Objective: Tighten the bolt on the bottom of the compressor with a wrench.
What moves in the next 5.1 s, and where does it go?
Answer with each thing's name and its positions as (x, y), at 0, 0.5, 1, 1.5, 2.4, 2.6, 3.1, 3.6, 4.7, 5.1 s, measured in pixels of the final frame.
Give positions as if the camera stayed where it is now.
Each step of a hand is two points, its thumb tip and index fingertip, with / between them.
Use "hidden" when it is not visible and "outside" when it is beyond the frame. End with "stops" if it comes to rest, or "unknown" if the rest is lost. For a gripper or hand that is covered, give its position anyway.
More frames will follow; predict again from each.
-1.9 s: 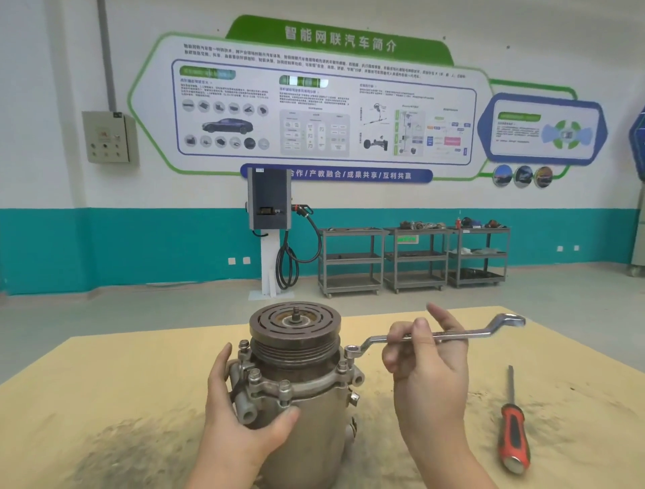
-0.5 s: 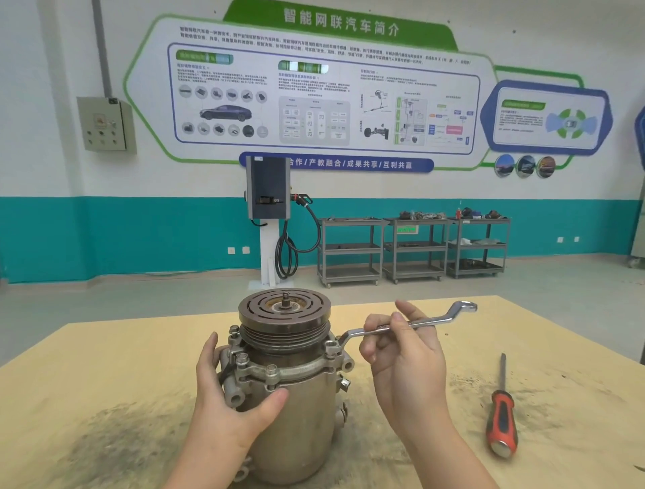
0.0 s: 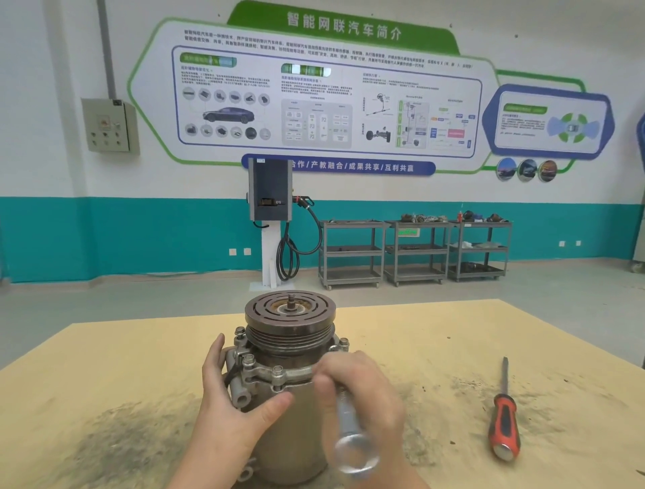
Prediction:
silver offset ring wrench: (347, 413) (411, 331) (353, 412) (432, 338) (387, 404) (270, 400) (392, 328) (424, 351) (395, 322) (377, 325)
left hand: (295, 411)/(225, 330) (285, 407)/(221, 328) (290, 407)/(220, 331) (293, 400)/(239, 329) (296, 401)/(241, 330) (302, 400)/(244, 331) (293, 400)/(240, 330) (299, 393)/(241, 331) (284, 391)/(246, 335) (286, 393)/(243, 334)
right hand: (319, 368)/(312, 371) (404, 317)/(397, 312) (323, 366)/(315, 369) (407, 319)/(402, 317) (347, 371)/(348, 360) (281, 368)/(286, 365) (382, 321)/(382, 310) (412, 335)/(405, 342) (390, 315)/(381, 305) (375, 318)/(367, 311)

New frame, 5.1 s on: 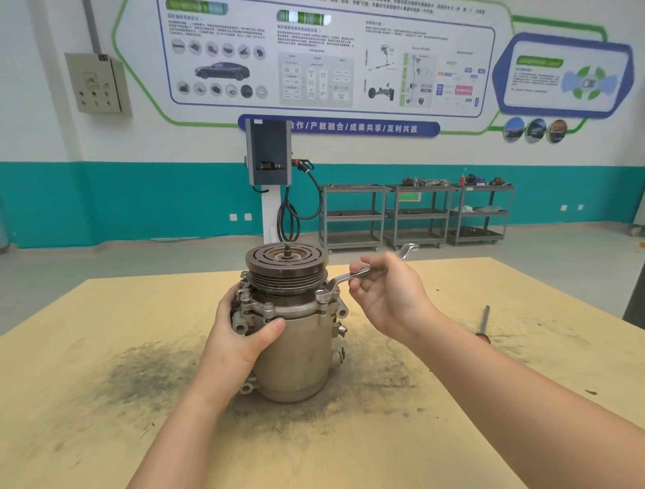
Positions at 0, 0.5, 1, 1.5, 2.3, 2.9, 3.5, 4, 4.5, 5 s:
silver offset ring wrench: (368, 270) (392, 287) (371, 288) (373, 274) (382, 282) (279, 359) (397, 279) (386, 284) (275, 356) (424, 279)
left hand: (287, 324)/(248, 279) (288, 325)/(249, 280) (288, 326)/(248, 281) (290, 323)/(249, 280) (292, 325)/(252, 283) (290, 337)/(256, 285) (286, 327)/(249, 281) (285, 330)/(250, 281) (292, 335)/(253, 285) (292, 322)/(251, 285)
right hand: (366, 264)/(359, 258) (384, 275)/(380, 276) (330, 272)/(324, 268) (370, 270)/(366, 260) (378, 277)/(382, 268) (289, 317)/(289, 315) (390, 271)/(395, 265) (387, 270)/(383, 276) (263, 326)/(282, 317) (392, 263)/(383, 260)

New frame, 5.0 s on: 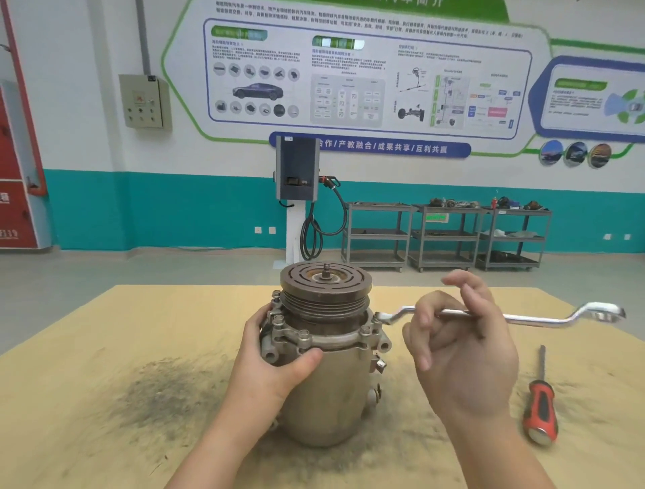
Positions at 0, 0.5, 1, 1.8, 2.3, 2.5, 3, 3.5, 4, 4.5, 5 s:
silver offset ring wrench: (498, 318) (468, 322) (436, 315) (425, 407) (415, 315) (461, 307) (466, 343) (321, 340) (453, 308) (448, 354) (481, 318)
right hand: (455, 294)/(444, 290) (453, 303)/(430, 299) (419, 305)/(408, 293) (387, 358)/(377, 355) (383, 299)/(375, 288) (454, 294)/(459, 285) (451, 317)/(440, 315) (322, 318)/(323, 317) (446, 297)/(449, 281) (414, 321)/(394, 314) (462, 294)/(446, 282)

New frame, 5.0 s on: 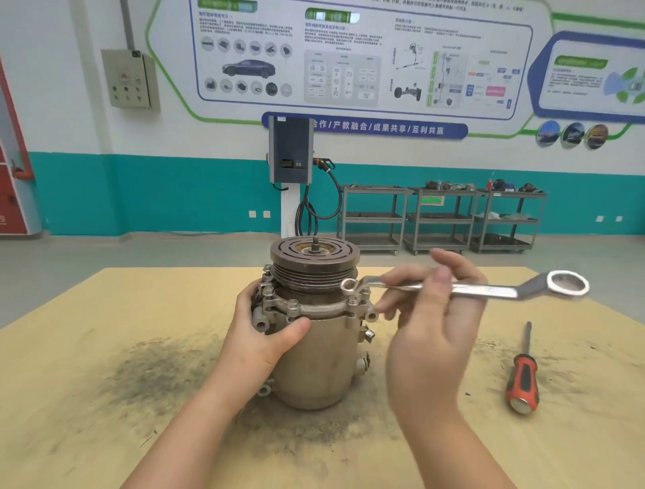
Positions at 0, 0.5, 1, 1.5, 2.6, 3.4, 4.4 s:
silver offset ring wrench: (464, 289) (428, 290) (450, 323) (459, 284) (471, 280) (442, 321) (400, 279)
left hand: (309, 326)/(271, 276) (312, 328)/(272, 273) (317, 326)/(273, 273) (314, 325)/(273, 277) (312, 325)/(275, 278) (309, 325)/(274, 274) (332, 335)/(259, 261)
right hand: (445, 266)/(430, 254) (435, 274)/(420, 273) (427, 288)/(407, 290) (451, 267)/(439, 263) (447, 269)/(459, 253) (402, 289)/(398, 288) (397, 266)/(397, 257)

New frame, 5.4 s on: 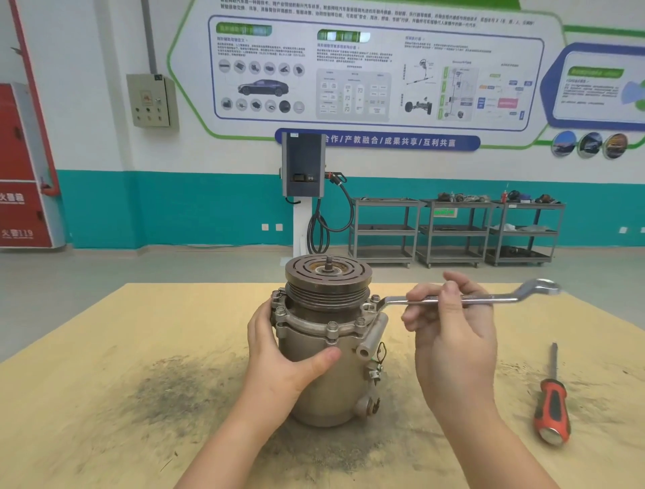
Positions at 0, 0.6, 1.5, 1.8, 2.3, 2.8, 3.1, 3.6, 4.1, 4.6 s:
silver offset ring wrench: (460, 299) (445, 307) (479, 307) (423, 311) (461, 312) (489, 318) (395, 360) (460, 295) (469, 354) (465, 301)
metal compressor with pulley: (329, 341) (328, 341) (332, 345) (331, 349) (341, 342) (340, 350) stops
left hand: (340, 358)/(281, 290) (344, 358)/(281, 289) (375, 352)/(286, 317) (324, 346)/(269, 281) (391, 354)/(293, 303) (338, 348)/(301, 291) (295, 318)/(301, 296) (300, 307)/(304, 304) (297, 312)/(296, 302) (298, 310)/(293, 302)
right hand: (449, 283)/(444, 277) (439, 289)/(430, 292) (470, 289)/(459, 282) (419, 296)/(412, 290) (451, 301)/(449, 292) (458, 294)/(438, 293) (368, 330)/(364, 320) (458, 280)/(448, 274) (433, 313)/(408, 313) (464, 285)/(447, 285)

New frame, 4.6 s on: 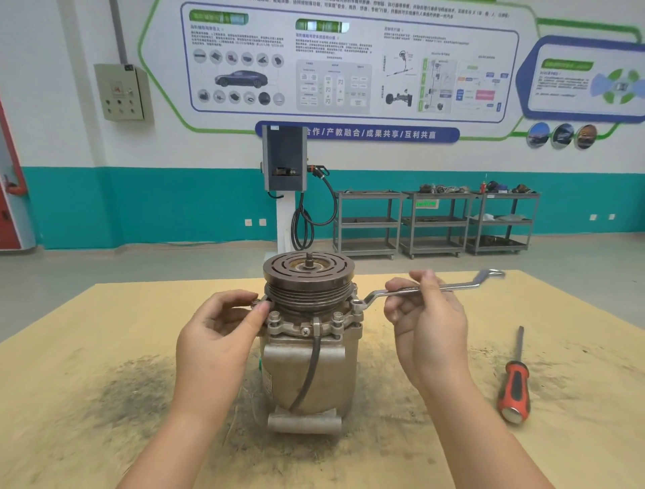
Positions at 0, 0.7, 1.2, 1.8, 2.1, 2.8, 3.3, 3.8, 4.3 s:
silver offset ring wrench: (428, 288) (456, 320) (425, 289) (430, 335) (426, 296) (325, 389) (418, 292) (427, 337) (381, 366)
left hand: (262, 304)/(257, 296) (254, 304)/(253, 283) (263, 305)/(256, 286) (259, 305)/(257, 290) (263, 303)/(252, 283) (256, 301)/(254, 284) (289, 307)/(267, 310) (282, 318)/(276, 315) (282, 319)/(278, 320)
right hand: (428, 273)/(411, 274) (422, 285)/(396, 288) (423, 272)/(408, 278) (397, 295)/(374, 303) (418, 279)/(403, 287) (291, 347)/(306, 331) (412, 276)/(408, 266) (382, 296)/(371, 297) (327, 315)/(323, 312)

